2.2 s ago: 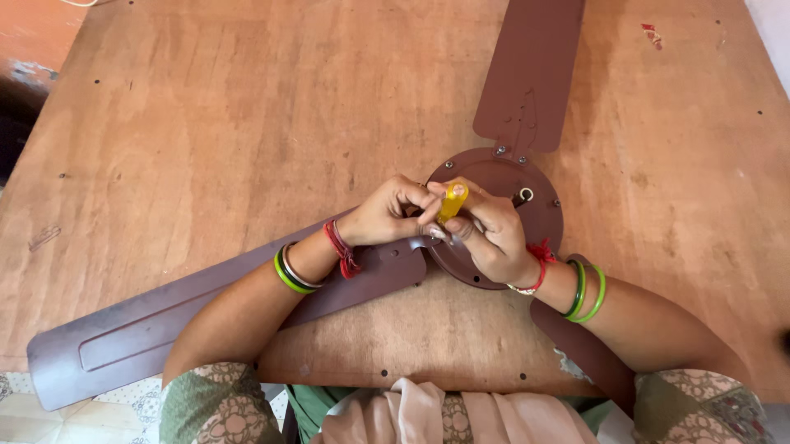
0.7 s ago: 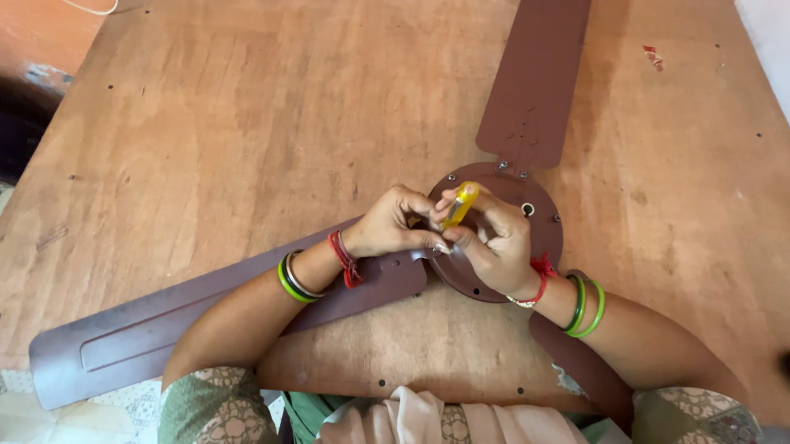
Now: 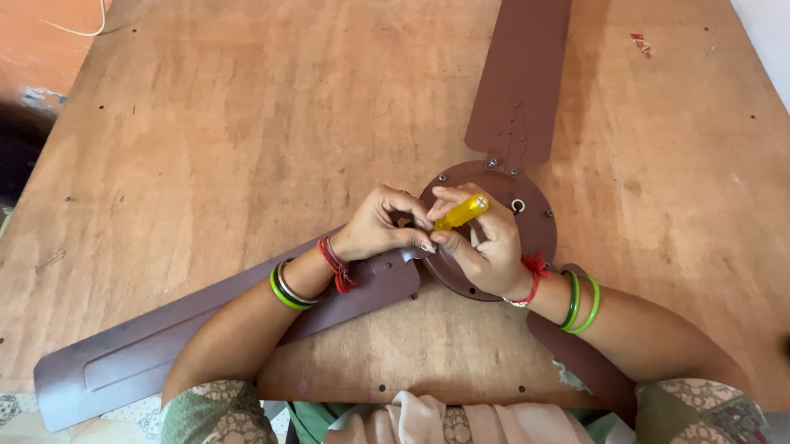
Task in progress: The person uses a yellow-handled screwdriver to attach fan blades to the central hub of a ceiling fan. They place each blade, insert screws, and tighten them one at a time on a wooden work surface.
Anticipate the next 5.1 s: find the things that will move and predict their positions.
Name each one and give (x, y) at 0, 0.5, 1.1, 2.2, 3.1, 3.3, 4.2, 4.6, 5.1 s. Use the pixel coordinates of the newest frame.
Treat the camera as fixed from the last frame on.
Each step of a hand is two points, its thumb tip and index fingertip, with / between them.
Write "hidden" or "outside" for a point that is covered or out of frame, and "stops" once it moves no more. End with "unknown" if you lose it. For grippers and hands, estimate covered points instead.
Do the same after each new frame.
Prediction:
yellow-handled screwdriver: (457, 216) (472, 209) (416, 257) (416, 321) (405, 312) (401, 307) (405, 293) (407, 306) (421, 315)
brown fan blade: (222, 323) (222, 323) (222, 323) (196, 185) (158, 180) (153, 179) (181, 186) stops
left hand: (428, 242)/(429, 233) (424, 200)/(418, 211) (421, 194)/(403, 211) (313, 264)/(301, 254) (150, 290)/(152, 262) (158, 286)/(139, 261) (319, 224)/(318, 204) (427, 217)/(434, 179) (430, 232)/(430, 190)
right hand: (435, 234)/(438, 194) (452, 225)/(454, 193) (425, 253)/(418, 243) (421, 300)/(407, 297) (423, 294)/(400, 296) (414, 290)/(392, 294) (412, 293)/(396, 281) (418, 300)/(398, 293) (418, 304)/(408, 300)

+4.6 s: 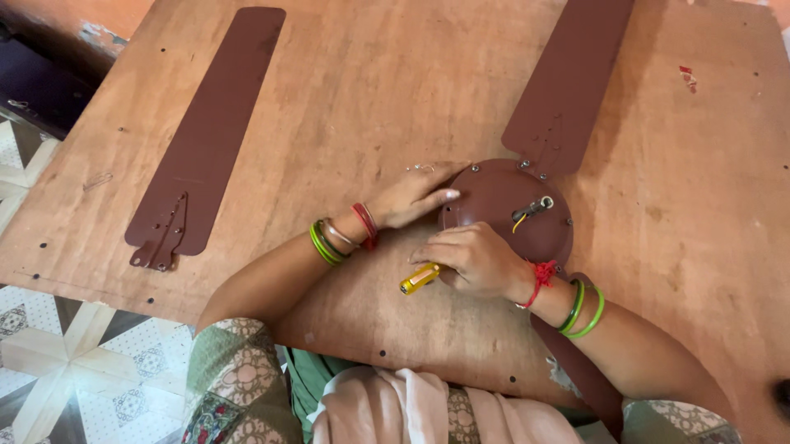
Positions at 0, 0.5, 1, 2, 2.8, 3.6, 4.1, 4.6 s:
yellow-handled screwdriver: (425, 275) (438, 284) (428, 290) (472, 287) (495, 273) (546, 237) (553, 187) (537, 77)
brown ceiling fan hub with blades: (506, 222) (508, 227) (504, 224) (501, 213) (501, 202) (509, 207) (508, 217) (504, 249)
left hand: (457, 195)/(469, 161) (456, 212)/(462, 172) (445, 221)/(451, 178) (450, 251)/(438, 171) (483, 260)/(479, 174) (406, 263)/(411, 236) (477, 301)/(466, 275) (446, 199)/(432, 168)
right hand: (436, 272)/(418, 261) (436, 275)/(427, 268) (441, 284)/(422, 272) (461, 269)/(460, 257) (493, 252)/(485, 239) (535, 217)/(541, 214) (538, 193)/(549, 176) (528, 92)/(524, 83)

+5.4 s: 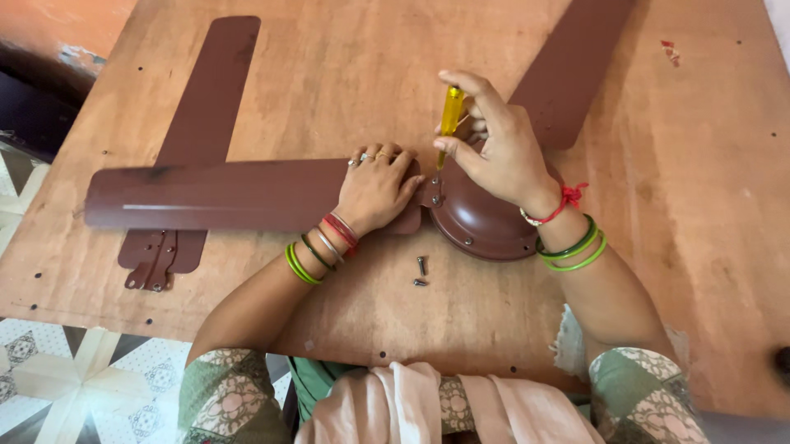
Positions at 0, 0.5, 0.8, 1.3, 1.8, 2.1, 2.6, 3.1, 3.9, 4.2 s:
yellow-handled screwdriver: (448, 121) (440, 132) (435, 135) (437, 133) (441, 135) (442, 136) (443, 139) (443, 137) (437, 141) (437, 140)
brown ceiling fan hub with blades: (490, 203) (490, 179) stops
left hand: (419, 178)/(409, 158) (419, 174)/(417, 161) (417, 178)/(418, 162) (418, 179)/(418, 162) (414, 182)/(430, 163) (424, 179)/(432, 169) (422, 182)/(432, 171) stops
right hand: (436, 140)/(443, 73) (424, 145)/(438, 96) (420, 149)/(433, 98) (421, 149)/(436, 99) (425, 140)/(441, 107) (426, 143)/(446, 107) (431, 137)/(440, 112) (428, 142)/(442, 110) (433, 140)/(427, 111) (431, 153)/(424, 113)

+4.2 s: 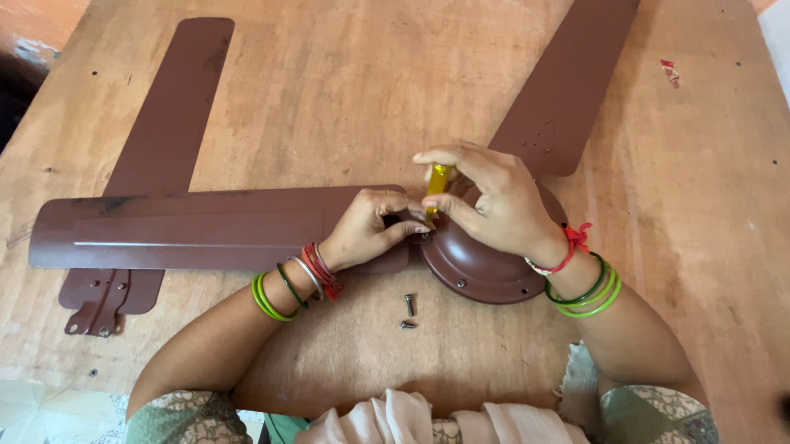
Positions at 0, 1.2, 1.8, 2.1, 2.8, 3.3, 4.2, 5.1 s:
right hand: (429, 202)/(422, 161) (420, 202)/(432, 159) (420, 202)/(432, 159) (420, 202)/(430, 158) (425, 207)/(425, 177) (431, 206)/(414, 175) (424, 195)/(412, 185) (444, 194)/(421, 187)

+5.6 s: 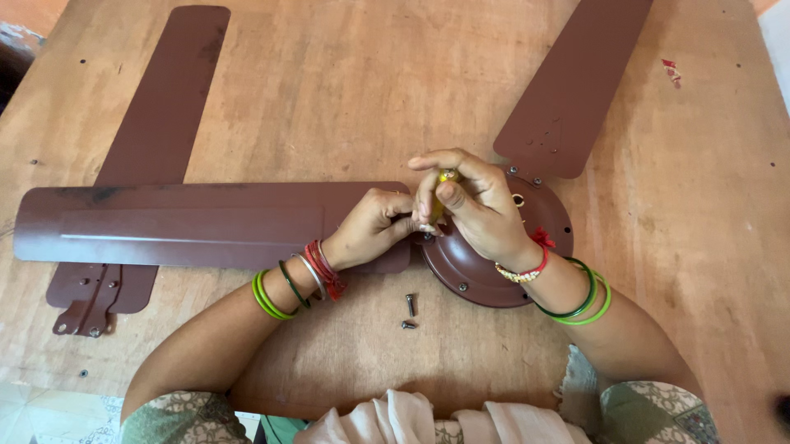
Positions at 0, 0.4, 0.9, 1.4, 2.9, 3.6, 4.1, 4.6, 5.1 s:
right hand: (446, 188)/(414, 165) (441, 194)/(419, 163) (459, 182)/(439, 194) (459, 187)/(444, 213) (451, 191)/(437, 191) (452, 192)/(433, 195) (450, 189)/(431, 197) (451, 189)/(439, 204) (437, 191)/(422, 181)

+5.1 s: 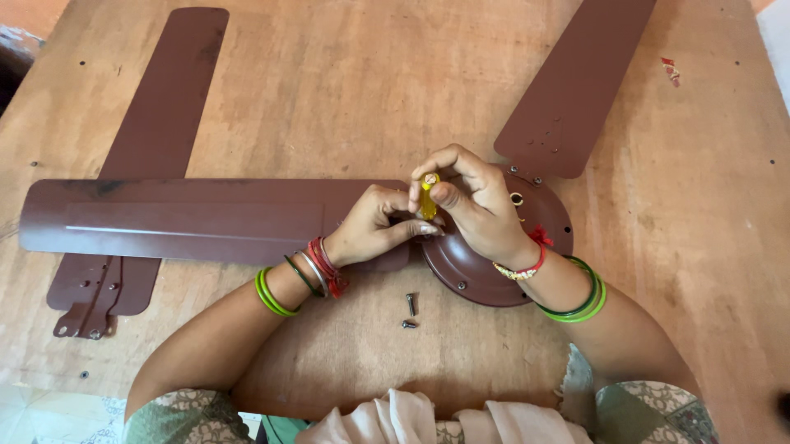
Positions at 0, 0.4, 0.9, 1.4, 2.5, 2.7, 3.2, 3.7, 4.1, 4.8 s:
left hand: (426, 227)/(435, 223) (424, 225)/(434, 223) (429, 227)/(433, 223) (433, 236)/(432, 225) (430, 229)/(436, 227) (431, 229)/(435, 227) (431, 234)/(418, 228) (426, 228)/(425, 227) stops
right hand: (437, 190)/(422, 180) (450, 198)/(417, 185) (423, 191)/(415, 171) (416, 205)/(413, 171) (420, 200)/(422, 171) (420, 196)/(422, 169) (414, 220)/(407, 185) stops

